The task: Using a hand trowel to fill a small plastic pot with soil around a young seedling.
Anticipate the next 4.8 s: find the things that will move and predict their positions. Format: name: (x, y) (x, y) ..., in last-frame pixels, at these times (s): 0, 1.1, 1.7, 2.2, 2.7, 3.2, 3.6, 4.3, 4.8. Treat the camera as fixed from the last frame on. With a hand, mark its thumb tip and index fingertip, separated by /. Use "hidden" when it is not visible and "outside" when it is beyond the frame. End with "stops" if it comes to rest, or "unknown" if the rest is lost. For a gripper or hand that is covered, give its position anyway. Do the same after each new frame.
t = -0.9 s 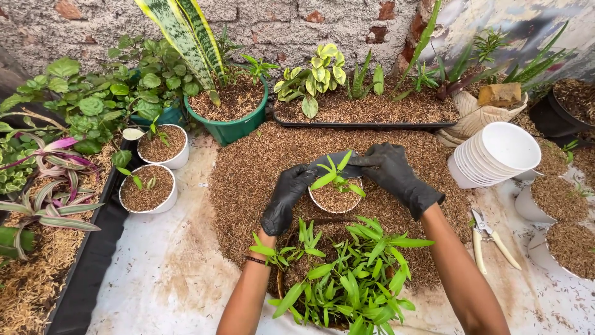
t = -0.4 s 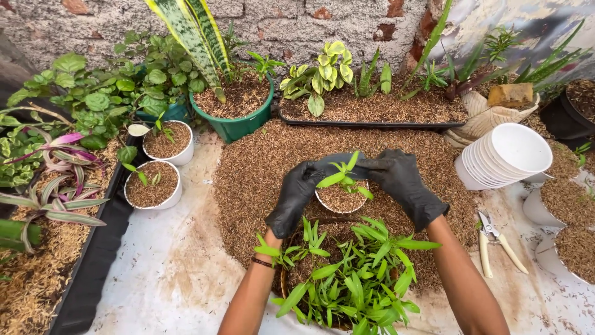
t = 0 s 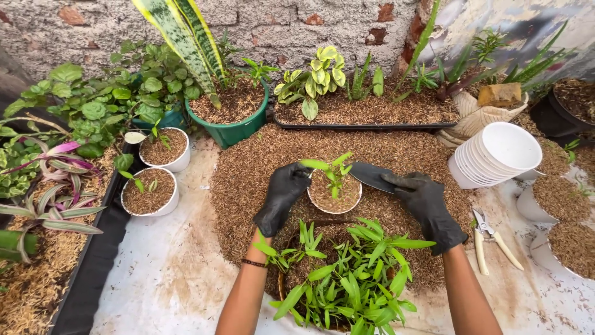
dark hand trowel: (386, 181) (371, 170) (343, 158) (369, 171) (355, 162) (357, 159) (390, 173) stops
small white pot with seedling: (335, 191) (336, 188) (336, 191) (337, 190) (336, 190) (336, 190) (336, 188) (342, 181) (340, 185)
left hand: (312, 184)/(313, 171) (322, 198)/(313, 177) (322, 174)/(319, 176) (323, 195)/(316, 176) (312, 174)/(318, 167) (312, 174)/(315, 169) (320, 208)/(317, 165) (336, 212)/(325, 148) (339, 217)/(326, 155)
right hand: (388, 192)/(388, 179) (378, 184)/(376, 173) (355, 166)/(348, 161) (376, 189)/(374, 177) (364, 177)/(360, 167) (368, 170)/(366, 156) (368, 202)/(371, 172) (350, 214)/(359, 158) (345, 217)/(361, 154)

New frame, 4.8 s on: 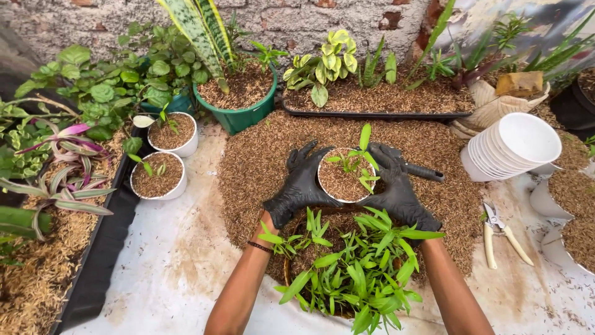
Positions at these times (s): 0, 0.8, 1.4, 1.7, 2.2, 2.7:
small white pot with seedling: (347, 176) (345, 178) (342, 178) (335, 180) (239, 155) (219, 159)
left hand: (345, 208)/(333, 145) (342, 203)/(330, 148) (344, 211)/(327, 148) (340, 211)/(320, 147) (263, 171)/(207, 139) (245, 171)/(187, 145)
right hand: (351, 208)/(370, 144) (351, 211)/(363, 155) (348, 209)/(358, 156) (346, 211)/(355, 164) (355, 185)/(356, 156) (349, 190)/(353, 159)

